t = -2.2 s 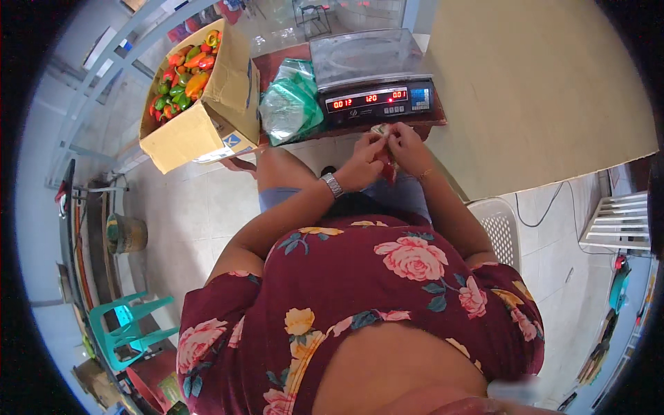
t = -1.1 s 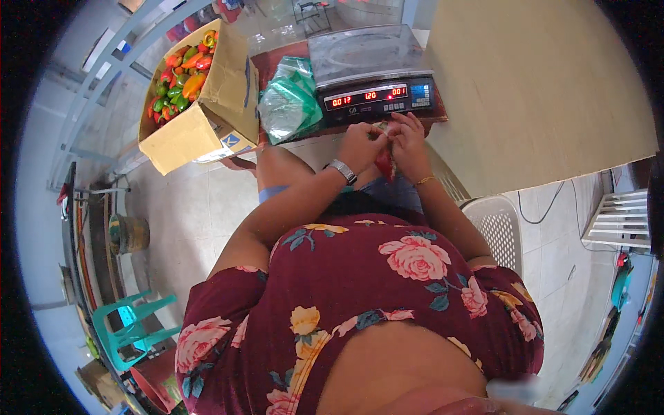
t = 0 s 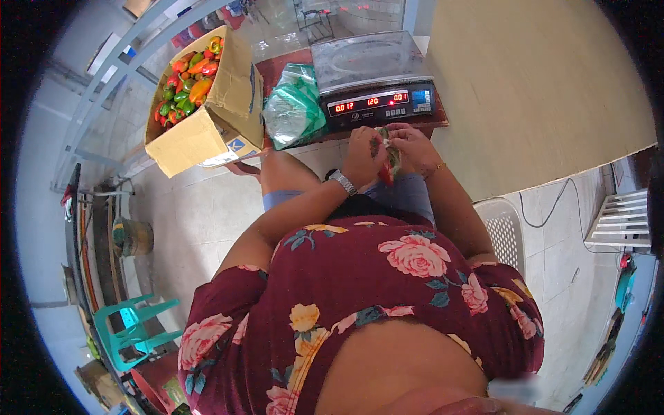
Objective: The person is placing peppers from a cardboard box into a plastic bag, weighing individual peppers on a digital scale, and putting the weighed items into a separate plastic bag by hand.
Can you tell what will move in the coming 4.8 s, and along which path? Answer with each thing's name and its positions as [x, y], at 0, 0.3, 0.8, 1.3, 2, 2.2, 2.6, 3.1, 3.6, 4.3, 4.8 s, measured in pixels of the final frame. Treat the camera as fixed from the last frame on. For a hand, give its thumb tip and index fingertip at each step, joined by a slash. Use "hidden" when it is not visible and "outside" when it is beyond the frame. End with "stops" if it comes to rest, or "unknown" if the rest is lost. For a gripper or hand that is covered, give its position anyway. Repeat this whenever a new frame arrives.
small clear bag of peppers: [388, 163] [389, 164] [387, 162] [387, 162] [383, 162] [382, 156] [380, 156] [380, 140] [363, 116] [422, 145] [473, 248]
left hand: [384, 148]/[380, 141] [385, 147]/[386, 138] [381, 141]/[379, 138] [380, 142]/[381, 137] [371, 128]/[374, 123] [374, 125]/[373, 115] [380, 128]/[384, 126] [375, 119]/[379, 119] [358, 109]/[362, 102] [283, 141]/[297, 139] [275, 148]/[285, 145]
right hand: [389, 142]/[388, 140] [391, 142]/[388, 141] [393, 140]/[392, 137] [393, 141]/[393, 138] [380, 140]/[379, 134] [381, 134]/[379, 131] [380, 118]/[375, 115] [373, 106]/[371, 106] [374, 113]/[368, 73] [435, 126]/[425, 121] [475, 243]/[480, 243]

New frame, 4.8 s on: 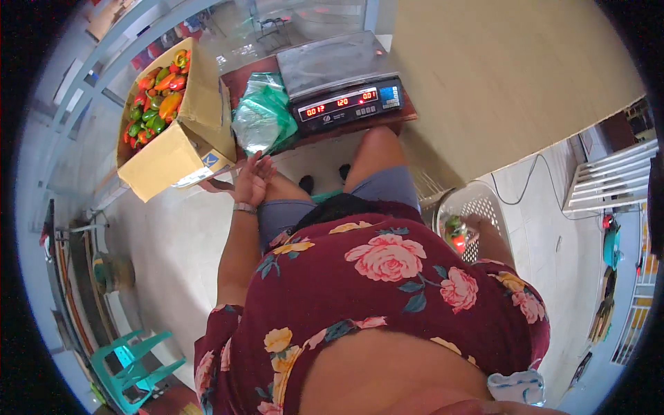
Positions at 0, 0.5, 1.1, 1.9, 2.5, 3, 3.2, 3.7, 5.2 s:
plump orange pepper: [170, 104] [170, 104] [170, 104] hidden hidden hidden [134, 71] [336, 51] [308, 73]
left hand: [250, 158]/[260, 154] [259, 158]/[267, 155] [266, 151]/[264, 147] [200, 83]/[194, 76] [177, 112]/[164, 115] [164, 106]/[158, 107] [149, 74]/[140, 85] [336, 63]/[327, 55] [313, 85]/[302, 64]
right hand: [458, 229]/[463, 227] [444, 237]/[449, 235] [443, 208]/[449, 211] [373, 146]/[378, 146] [375, 146]/[380, 145] [376, 147]/[380, 146] [372, 149]/[375, 149] [378, 150]/[381, 151] [378, 147]/[380, 147]

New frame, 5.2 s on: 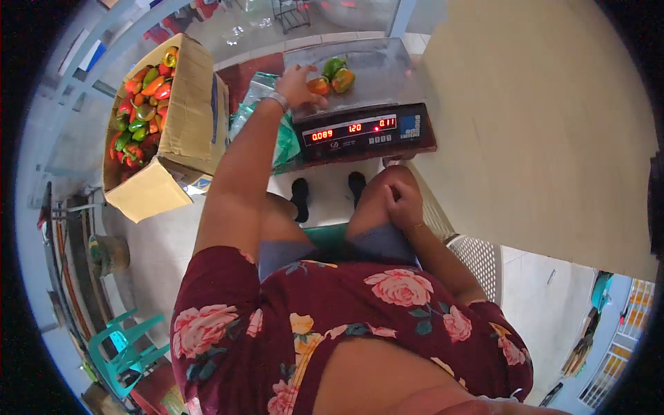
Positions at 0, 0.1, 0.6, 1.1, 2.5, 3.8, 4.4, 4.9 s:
slender orange-red pepper: hidden hidden hidden [147, 56] [316, 64] [268, 32] hidden hidden
tapered orange-red pepper: [154, 86] [154, 86] [154, 86] [154, 86] [154, 86] [154, 86] [146, 68] [141, 53]
left hand: [323, 100]/[313, 71] [307, 86]/[297, 58] [165, 105]/[162, 101] [152, 62]/[151, 72] [301, 62]/[298, 50] [264, 37]/[251, 36] [154, 80]/[150, 79] [149, 57]/[137, 54]

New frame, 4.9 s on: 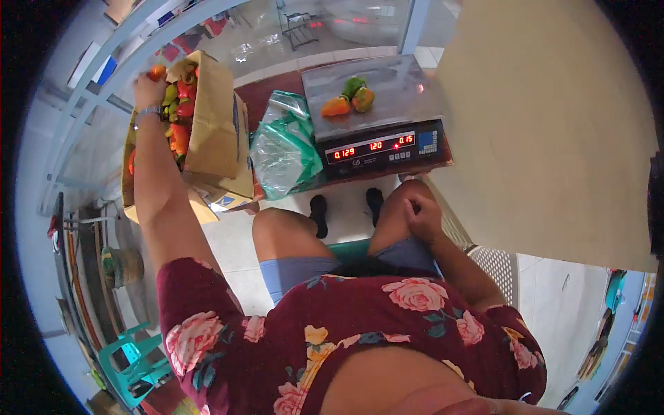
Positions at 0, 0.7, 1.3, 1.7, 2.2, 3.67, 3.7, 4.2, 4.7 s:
tapered orange-red pepper: [156, 73] [335, 82] [329, 85] stops
clear plastic bag: hidden hidden hidden hidden hidden hidden hidden [282, 157] [285, 173]
left hand: [163, 76]/[150, 73] [335, 85]/[324, 83] [323, 82]/[318, 81] [297, 83]/[294, 79] [273, 181]/[266, 180] [283, 186]/[281, 185] [283, 186]/[282, 184] [293, 184]/[284, 169] [299, 180]/[291, 165]
right hand: [405, 201]/[409, 201] [405, 203]/[408, 201] [404, 202]/[408, 199] [405, 200]/[407, 199] [407, 199]/[406, 191] [311, 194]/[300, 186] [311, 193]/[300, 184] [306, 188]/[291, 184] [330, 199]/[314, 194]

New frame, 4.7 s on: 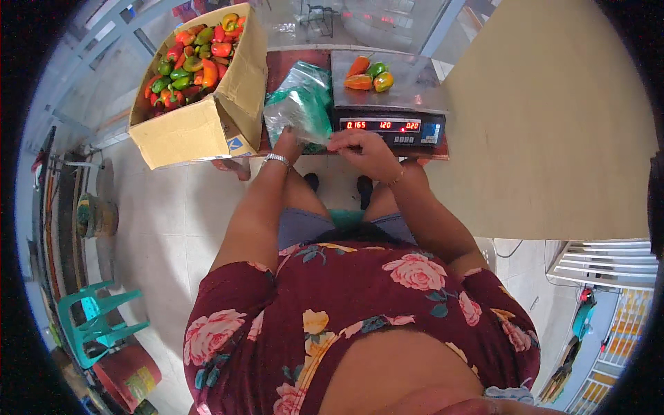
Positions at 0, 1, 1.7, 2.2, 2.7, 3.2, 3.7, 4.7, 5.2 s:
clear plastic bag: [306, 122] [364, 140] [390, 169] [353, 182] [353, 165] [341, 170] [365, 166] [354, 169] [360, 169]
left hand: [302, 147]/[298, 132] [286, 145]/[287, 138] [390, 164]/[399, 130] [326, 190]/[321, 185] [346, 156]/[348, 157] [355, 175]/[352, 171] [342, 168]/[335, 156] [338, 175]/[332, 163] [353, 176]/[355, 163]
right hand: [342, 155]/[329, 147] [416, 127]/[416, 106] [405, 169]/[395, 151] [377, 175]/[362, 162] [370, 167]/[373, 156] [356, 172]/[360, 165] [397, 146]/[399, 149] [375, 165]/[378, 152] [372, 165]/[374, 154]

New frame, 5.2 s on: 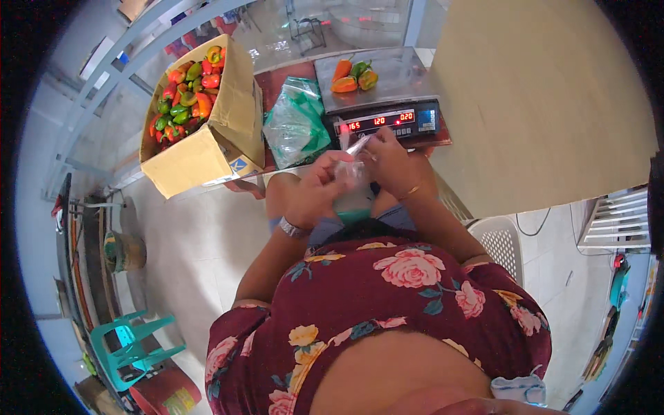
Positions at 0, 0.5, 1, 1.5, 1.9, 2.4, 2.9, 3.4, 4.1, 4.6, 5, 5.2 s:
clear plastic bag: [352, 166] [332, 163] [340, 149] [344, 127] [340, 136] [320, 141] [337, 125] [343, 119] [330, 111] [322, 112] [310, 98] [315, 96]
left hand: [344, 173]/[344, 161] [303, 161]/[296, 149] [315, 150]/[308, 135] [323, 152]/[335, 135] [315, 154]/[317, 130] [297, 150]/[298, 129] [317, 129]/[318, 110] [339, 117]/[335, 100] [325, 102]/[329, 88] [306, 101]/[310, 87] [299, 93]/[305, 78] [303, 87]/[307, 75]
right hand: [364, 161]/[365, 149] [355, 167]/[360, 152] [375, 144]/[374, 126] [372, 134]/[365, 118] [364, 128]/[354, 122] [378, 89]/[368, 74] [384, 96]/[384, 81] [359, 127]/[351, 126] [346, 123]/[344, 121] [342, 97]/[333, 93] [373, 86]/[363, 70] [372, 75]/[373, 57]

